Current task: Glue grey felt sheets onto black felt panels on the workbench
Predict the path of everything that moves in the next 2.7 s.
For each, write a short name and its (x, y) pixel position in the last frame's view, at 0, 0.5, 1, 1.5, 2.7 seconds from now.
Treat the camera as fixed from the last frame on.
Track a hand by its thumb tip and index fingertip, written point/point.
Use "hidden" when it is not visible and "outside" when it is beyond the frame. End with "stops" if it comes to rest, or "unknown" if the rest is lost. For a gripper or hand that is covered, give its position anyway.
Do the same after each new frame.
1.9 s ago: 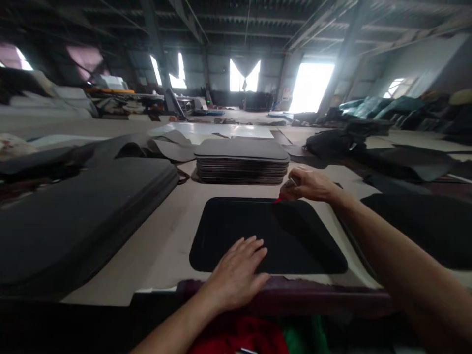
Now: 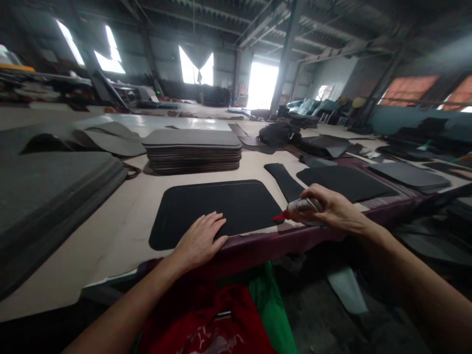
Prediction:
glue bottle with red nozzle: (300, 209) (263, 210) (216, 212) (191, 209) (195, 188)
left hand: (226, 237)/(227, 221) (207, 220)/(212, 210) (148, 225)/(160, 216) (145, 227)/(155, 210) (147, 229)/(153, 206)
right hand: (298, 213)/(302, 204) (262, 214)/(263, 201) (213, 218)/(215, 205) (184, 215)/(187, 201) (190, 189)/(195, 182)

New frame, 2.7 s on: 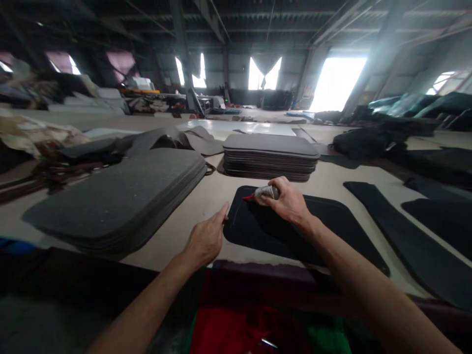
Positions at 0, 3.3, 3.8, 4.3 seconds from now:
glue bottle with red nozzle: (265, 195) (342, 177) stops
long black fabric strip: (404, 234) (396, 223) (424, 218) (338, 264)
right hand: (263, 196)/(268, 190) (374, 208)/(379, 209) (436, 200)/(423, 204) (379, 321)/(360, 314)

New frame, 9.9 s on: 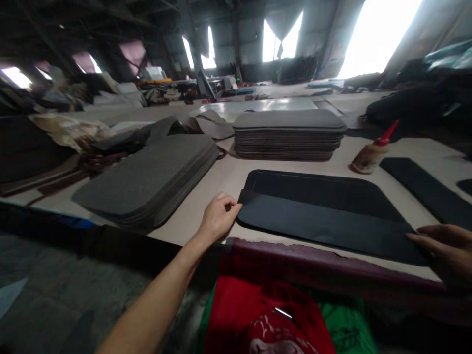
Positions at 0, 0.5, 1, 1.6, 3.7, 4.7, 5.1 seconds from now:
glue bottle with red nozzle: (369, 156) (369, 156) (369, 156) (369, 156) (342, 170) (271, 201) (270, 198)
long black fabric strip: (321, 224) (321, 226) (321, 226) (313, 223) stops
left hand: (239, 204)/(238, 211) (240, 210)/(237, 214) (238, 210)/(241, 201) (302, 250)/(301, 213) (241, 221)/(247, 202) (243, 223)/(240, 188) (243, 223)/(241, 190)

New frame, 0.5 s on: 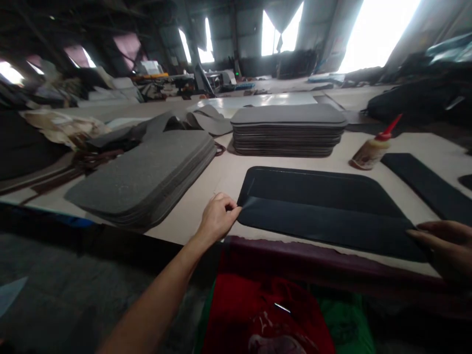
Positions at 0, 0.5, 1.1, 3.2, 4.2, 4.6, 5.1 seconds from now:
glue bottle with red nozzle: (371, 151) (371, 151) (371, 151) (343, 167) (269, 198) (269, 195) (266, 192)
long black fabric strip: (321, 223) (320, 223) (313, 221) stops
left hand: (238, 208)/(235, 212) (236, 208)/(239, 199) (301, 248)/(300, 211) (239, 219)/(245, 199) (241, 220)/(239, 186) stops

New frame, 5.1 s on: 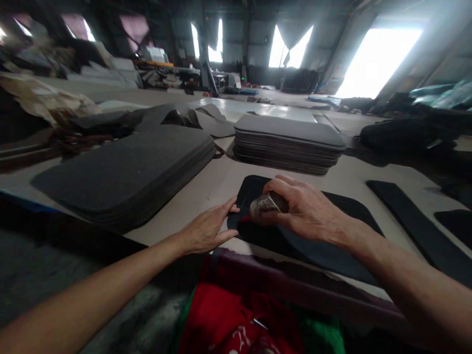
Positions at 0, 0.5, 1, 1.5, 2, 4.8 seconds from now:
glue bottle with red nozzle: (266, 207) (282, 208) (340, 224) (443, 260) outside (357, 185)
left hand: (235, 232)/(237, 197) (235, 231)/(238, 197) (236, 230)/(236, 198) (234, 227)/(234, 197) (234, 227)/(234, 198) (155, 181)/(148, 166)
right hand: (259, 214)/(265, 202) (279, 216)/(286, 203) (351, 228)/(346, 217) (442, 267)/(445, 251) outside unknown

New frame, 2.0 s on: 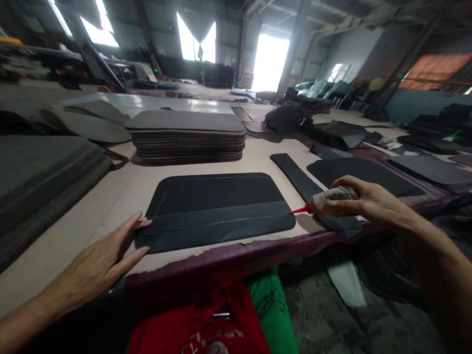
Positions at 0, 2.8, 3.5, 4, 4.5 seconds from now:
glue bottle with red nozzle: (330, 203) (262, 160) stops
grey felt sheet: (33, 182) outside outside hidden outside
left hand: (145, 247)/(141, 213) outside outside unknown

